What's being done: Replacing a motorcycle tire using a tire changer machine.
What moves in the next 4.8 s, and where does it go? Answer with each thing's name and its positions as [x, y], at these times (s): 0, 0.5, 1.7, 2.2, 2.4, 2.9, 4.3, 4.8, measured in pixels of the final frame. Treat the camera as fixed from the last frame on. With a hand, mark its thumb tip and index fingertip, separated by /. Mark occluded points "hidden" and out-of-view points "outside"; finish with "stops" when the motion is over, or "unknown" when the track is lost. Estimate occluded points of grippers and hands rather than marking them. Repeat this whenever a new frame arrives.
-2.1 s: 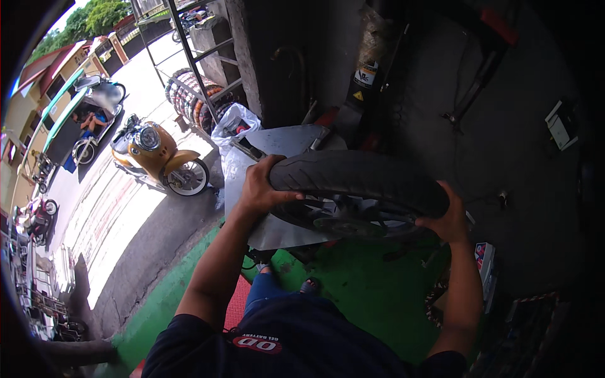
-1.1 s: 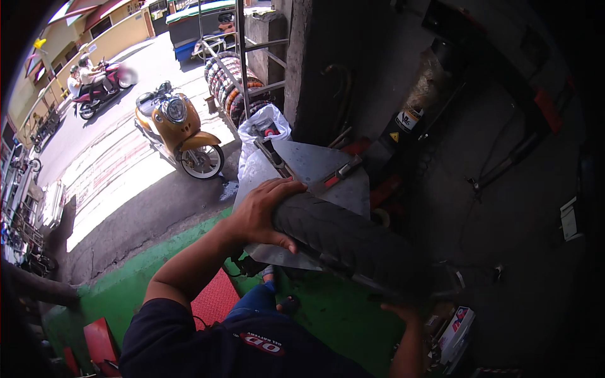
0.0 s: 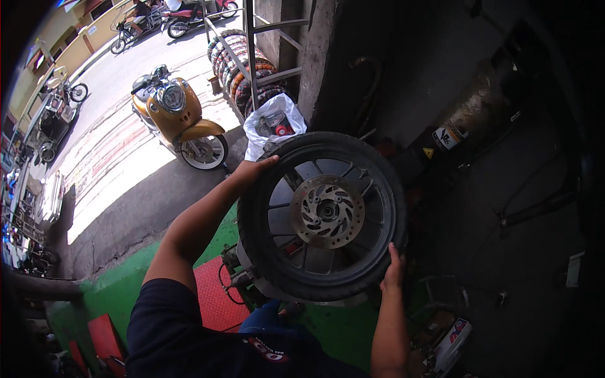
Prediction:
motorcycle wheel with black tire and brake disc: [324, 214] [320, 208] [315, 201] [323, 182] [323, 183] [316, 193] [312, 208] [311, 207]
left hand: [277, 157]/[270, 173] [275, 154]/[266, 170] [227, 143]/[222, 150] [199, 305]/[204, 307] [206, 313]/[211, 317] [185, 288]/[187, 282] [292, 258]/[297, 251] [296, 254]/[292, 250]
right hand: [395, 244]/[394, 237] [386, 236]/[386, 233] [378, 230]/[376, 224] [386, 205]/[377, 205] [388, 201]/[378, 201] [381, 208]/[386, 208] [378, 217]/[386, 217] [375, 221]/[374, 220]

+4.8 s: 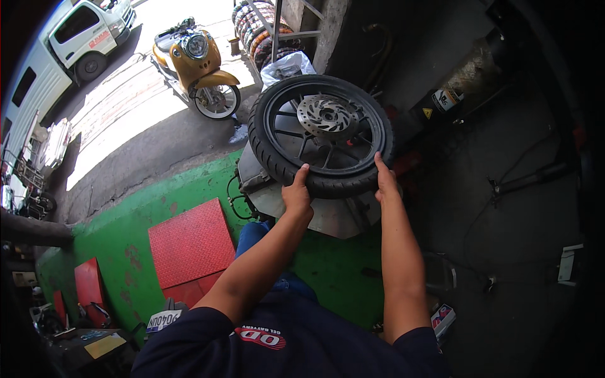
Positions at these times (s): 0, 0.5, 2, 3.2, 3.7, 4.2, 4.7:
left hand: [306, 167]/[301, 169] [304, 168]/[299, 173] [304, 174]/[300, 177] [305, 171]/[307, 180] [304, 170]/[306, 180] [302, 169]/[305, 175] [299, 167]/[303, 170]
right hand: [379, 153]/[377, 158] [376, 153]/[375, 159] [385, 134]/[383, 144] [388, 127]/[391, 141] [386, 129]/[391, 143] [389, 135]/[388, 139] [387, 135]/[388, 137]

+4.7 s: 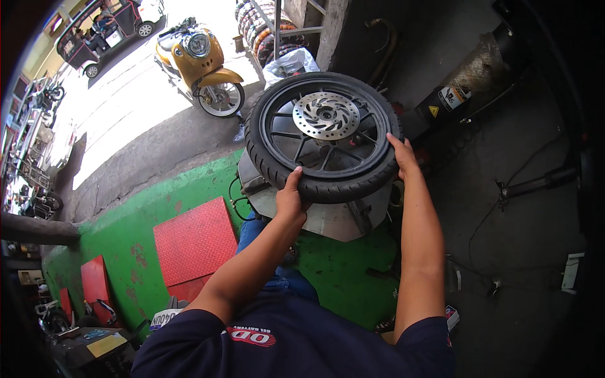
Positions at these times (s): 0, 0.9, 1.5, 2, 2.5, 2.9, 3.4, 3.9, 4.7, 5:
motorcycle wheel with black tire and brake disc: [324, 131] [324, 131] [325, 134] [323, 135] [321, 132] [315, 127] [307, 130] [317, 132] [322, 133] [325, 134]
left hand: [298, 169]/[303, 172] [299, 173]/[301, 177] [304, 182]/[299, 186] [296, 179]/[291, 180] [299, 178]/[293, 179] [287, 170]/[284, 173] [292, 168]/[281, 180] [291, 174]/[285, 175] [285, 173]/[279, 176] [257, 119]/[236, 122]
right hand: [390, 134]/[391, 135] [388, 139]/[391, 140] [386, 139]/[393, 143] [373, 134]/[398, 136] [307, 146]/[311, 112] [308, 150]/[310, 118] [311, 145]/[310, 114] [310, 146]/[311, 115] [308, 146]/[313, 119] [380, 141]/[397, 139]

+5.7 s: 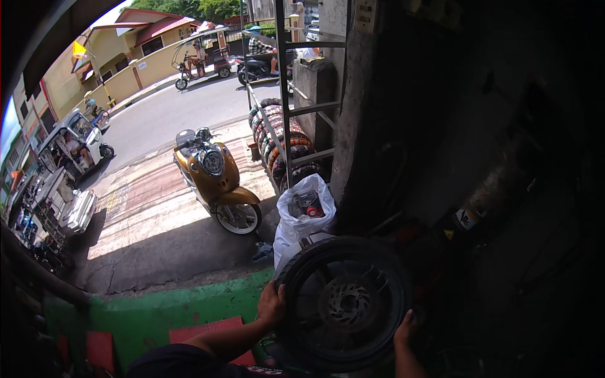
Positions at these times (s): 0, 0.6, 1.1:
left hand: [283, 287]/[274, 283] [274, 279]/[269, 283] [273, 280]/[268, 284]
right hand: [412, 309]/[412, 310] [520, 333]/[523, 336] [570, 262]/[566, 260]

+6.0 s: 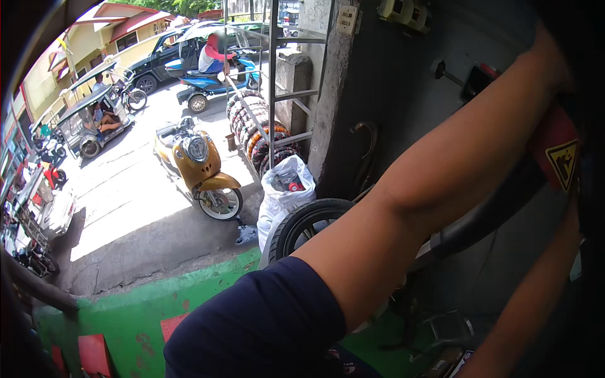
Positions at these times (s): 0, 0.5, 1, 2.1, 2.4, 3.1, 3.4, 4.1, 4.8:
tire changer swing arm with mounting head: [515, 194] [504, 189] hidden [434, 226] stops
long steel tire lever: hidden hidden hidden hidden hidden [322, 331] [335, 371] [379, 348] [390, 344]
right hand: [545, 144]/[542, 135] [550, 119]/[548, 114] [478, 266]/[485, 259] [353, 321]/[351, 323] [309, 314]/[303, 318] [313, 335]/[309, 338] [341, 355]/[335, 361] outside outside

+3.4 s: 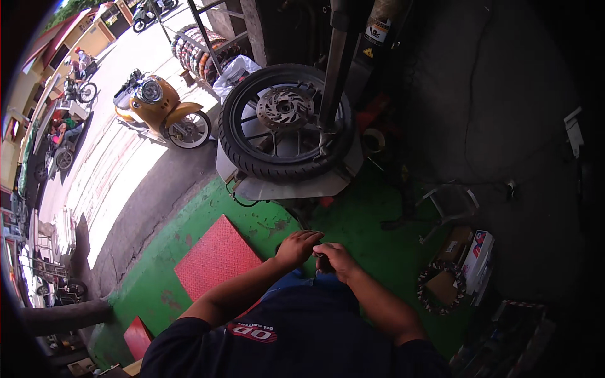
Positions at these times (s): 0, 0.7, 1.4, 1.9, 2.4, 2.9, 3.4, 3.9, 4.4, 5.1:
long steel tire lever: [319, 265] [366, 228] [373, 218] [378, 216] [356, 224] [379, 208] [357, 222] [382, 173] [375, 194] [367, 163]
left hand: [316, 247]/[320, 233] [345, 181]/[348, 187] [378, 191]/[365, 194] [377, 185]/[366, 190] [365, 207]/[353, 208] [373, 176]/[365, 182] [362, 204]/[355, 202] [360, 147]/[361, 156] [249, 145]/[234, 153] [237, 148]/[236, 169]
right hand: [320, 242]/[316, 251] [399, 286]/[392, 287] [422, 266]/[414, 273] [431, 259]/[424, 268] [390, 275]/[386, 282] [436, 248]/[427, 261] [394, 274]/[390, 277] [469, 187]/[446, 189] [460, 239]/[452, 228] [460, 150]/[444, 122]

